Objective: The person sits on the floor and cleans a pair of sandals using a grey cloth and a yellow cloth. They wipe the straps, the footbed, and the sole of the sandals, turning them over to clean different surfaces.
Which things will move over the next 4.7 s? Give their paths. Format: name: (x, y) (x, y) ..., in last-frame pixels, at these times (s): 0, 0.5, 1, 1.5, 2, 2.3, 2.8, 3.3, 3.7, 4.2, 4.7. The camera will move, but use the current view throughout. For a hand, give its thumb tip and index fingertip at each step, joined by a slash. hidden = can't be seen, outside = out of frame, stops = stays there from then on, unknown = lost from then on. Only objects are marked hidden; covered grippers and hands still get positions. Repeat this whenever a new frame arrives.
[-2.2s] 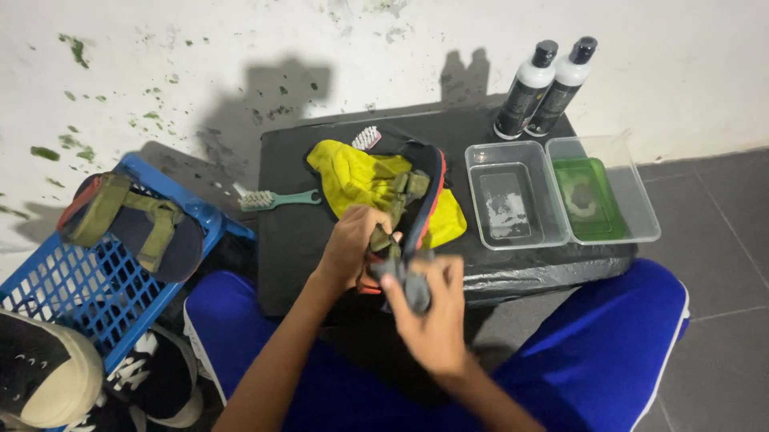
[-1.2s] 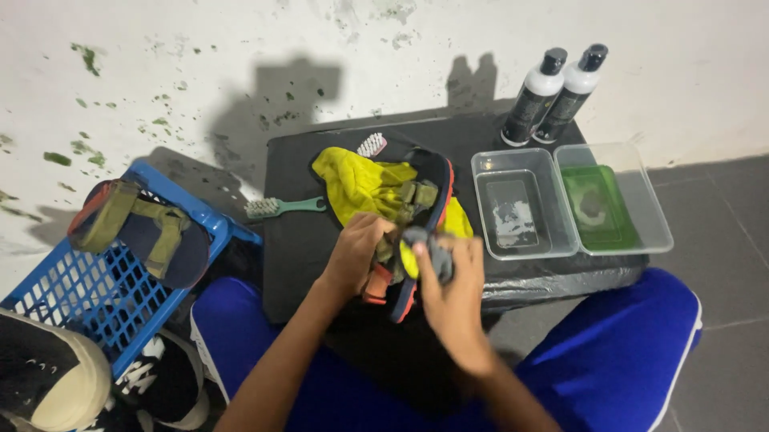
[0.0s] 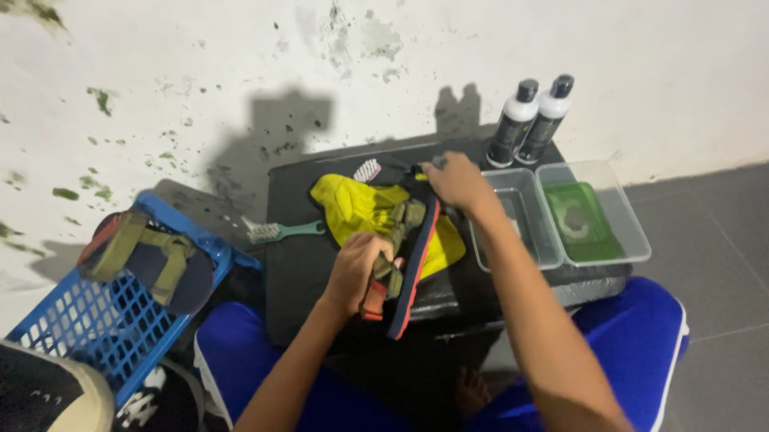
grey cloth with yellow underside: (430, 168) (420, 169) (432, 184) (423, 254) (436, 193) (426, 174) (439, 220) (409, 315) (432, 238) (437, 193) (414, 303)
right hand: (424, 167)/(441, 167) (421, 163)/(425, 159) (447, 186)/(430, 179) (417, 283)/(418, 241) (431, 199)/(431, 177) (426, 170)/(422, 170) (434, 233)/(437, 208) (401, 331)/(401, 303) (421, 237)/(422, 214) (435, 191)/(432, 182) (404, 319)/(404, 295)

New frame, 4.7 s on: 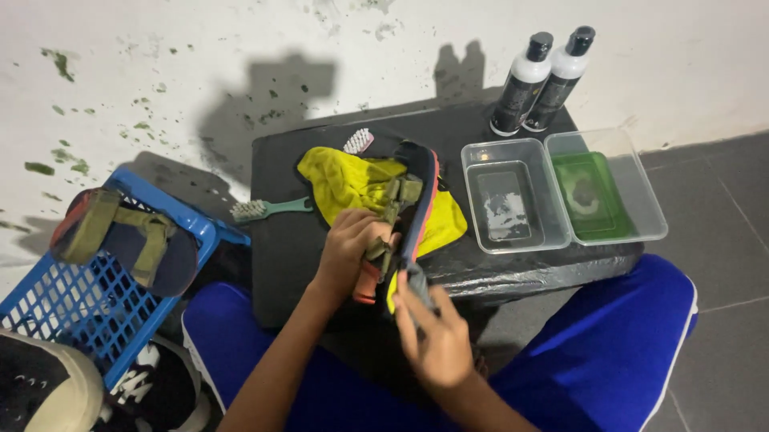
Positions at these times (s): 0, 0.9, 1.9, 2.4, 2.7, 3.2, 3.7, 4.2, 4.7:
navy sandal with olive straps and red sole: (402, 223) (395, 233) (399, 231) (403, 220) (404, 225) (404, 221) (401, 232) (404, 231) (387, 239)
grey cloth with yellow underside: (410, 288) (430, 155) (432, 146) (418, 281) (407, 317) (419, 253) (405, 322) (403, 330) (439, 311)
left hand: (392, 241)/(388, 233) (388, 231)/(370, 246) (396, 228)/(384, 243) (392, 243)/(391, 236) (392, 247)/(392, 238) (390, 242)/(391, 231) (395, 246)/(390, 242) (394, 252)/(390, 246) (377, 231)/(362, 232)
right hand: (399, 305)/(399, 279) (422, 157)/(422, 147) (424, 147)/(428, 151) (399, 287)/(402, 270) (387, 323)/(392, 321) (405, 260)/(407, 249) (393, 331)/(393, 324) (392, 341)/(396, 345) (420, 314)/(430, 325)

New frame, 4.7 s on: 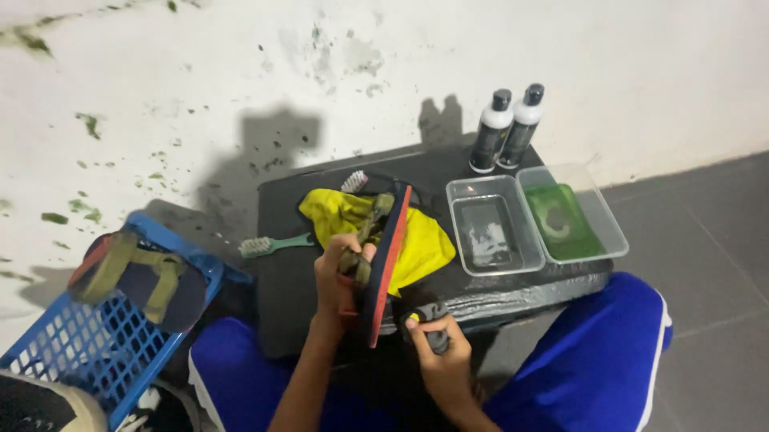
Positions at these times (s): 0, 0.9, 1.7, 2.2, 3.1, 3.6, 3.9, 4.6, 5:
navy sandal with olive straps and red sole: (380, 258) (350, 255) (363, 258) (349, 241) (382, 253) (383, 259) (367, 263) (367, 251) (364, 255)
grey cloth with yellow underside: (428, 324) (429, 350) (455, 298) (442, 304) (479, 320) (475, 328) (472, 328) (400, 214) (406, 233)
left hand: (370, 252)/(358, 251) (338, 247)/(343, 239) (362, 261)/(349, 244) (372, 268)/(365, 246) (354, 283)/(359, 278) (362, 295)/(374, 250) (427, 277)/(385, 206) (406, 261)/(375, 209) (403, 267)/(373, 214)
right hand: (411, 328)/(420, 338) (411, 377)/(436, 358) (446, 287)/(448, 275) (424, 301)/(435, 278) (496, 308)/(479, 289) (499, 319)/(483, 281) (487, 337)/(489, 291) (404, 216)/(397, 207) (415, 249)/(407, 246)

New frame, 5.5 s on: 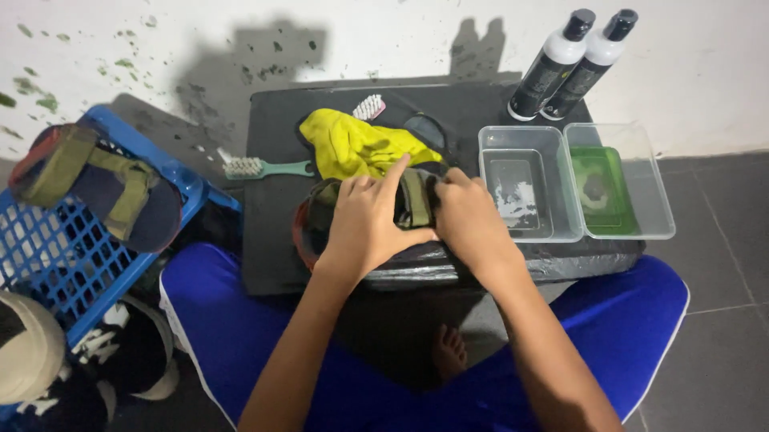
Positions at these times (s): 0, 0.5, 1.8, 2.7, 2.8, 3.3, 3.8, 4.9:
navy sandal with olive straps and red sole: (390, 206) (372, 219) (217, 183) (333, 169) (354, 172) (368, 172) (396, 172) (401, 169)
grey cloth with yellow underside: (440, 186) (449, 259) (307, 192) stops
yellow cloth with grey underside: (365, 145) (365, 145) (365, 145) (449, 179) (450, 200) (480, 271) (435, 288) (341, 223)
left hand: (431, 236)/(406, 158) (385, 242)/(352, 161) (199, 266)/(90, 224) (254, 281)/(170, 146) (249, 258)/(218, 156) (376, 220)/(326, 192) (424, 226)/(407, 217) (325, 196)/(328, 188)
right hand: (447, 208)/(439, 200) (448, 262)/(458, 238) (343, 238)/(374, 175) (501, 154)/(479, 150) (508, 171)/(484, 157) (526, 236)/(486, 215) (413, 334)/(442, 245) (326, 252)/(357, 161)

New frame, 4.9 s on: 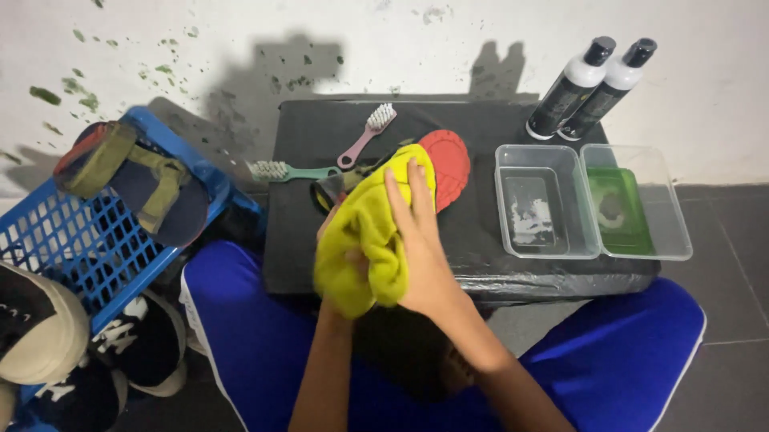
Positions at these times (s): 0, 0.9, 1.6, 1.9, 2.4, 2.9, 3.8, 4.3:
navy sandal with olive straps and red sole: (427, 180) (416, 182) (432, 186) (404, 232) (434, 189) (445, 183) (438, 186) (390, 220)
yellow cloth with grey underside: (373, 230) (366, 232) (406, 229) (428, 182) (423, 204) (407, 220) (395, 200) (426, 160)
left hand: (351, 202)/(353, 195) (337, 207)/(353, 209) (349, 211)/(361, 211) (351, 215)/(355, 242) (354, 216)/(362, 228) (360, 218)/(371, 219) (375, 232)/(368, 218) (350, 210)/(363, 231)
right hand: (354, 257)/(388, 170) (348, 269)/(371, 213) (386, 265)/(417, 205) (431, 212)/(442, 157) (427, 233)/(433, 174) (410, 252)/(434, 192) (374, 247)/(412, 192) (425, 173)/(446, 150)

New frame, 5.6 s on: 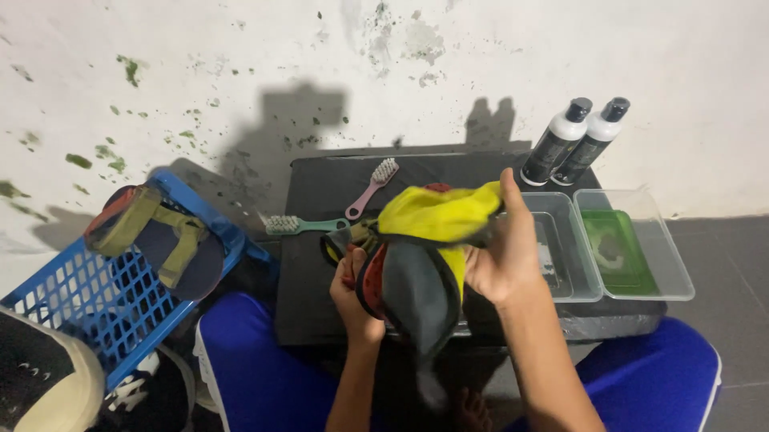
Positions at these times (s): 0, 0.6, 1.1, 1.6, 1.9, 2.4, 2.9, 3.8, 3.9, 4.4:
navy sandal with olive straps and red sole: (376, 270) (429, 202) (447, 239) (466, 220) (397, 309) (395, 298) (392, 284) (385, 287) (390, 277) (382, 284)
yellow cloth with grey underside: (430, 252) (428, 283) (382, 246) (390, 234) (400, 245) (398, 245) (398, 228) (417, 231) (417, 219) (418, 223)
left hand: (360, 247)/(365, 274) (382, 274)/(382, 280) (382, 278)/(373, 270) (383, 285)/(363, 270) (386, 286)/(359, 268) (378, 276)/(359, 263) (363, 258)/(372, 256) (358, 248)/(366, 265) (359, 248)/(366, 270) (359, 244)/(362, 273)
right hand: (510, 177)/(458, 206) (502, 317)/(452, 248) (411, 237)/(462, 185) (402, 284)/(395, 253) (434, 302)/(432, 283) (407, 273)/(426, 231) (392, 201)/(404, 169) (394, 239)/(396, 200) (410, 221)/(407, 191) (381, 257)/(407, 200)

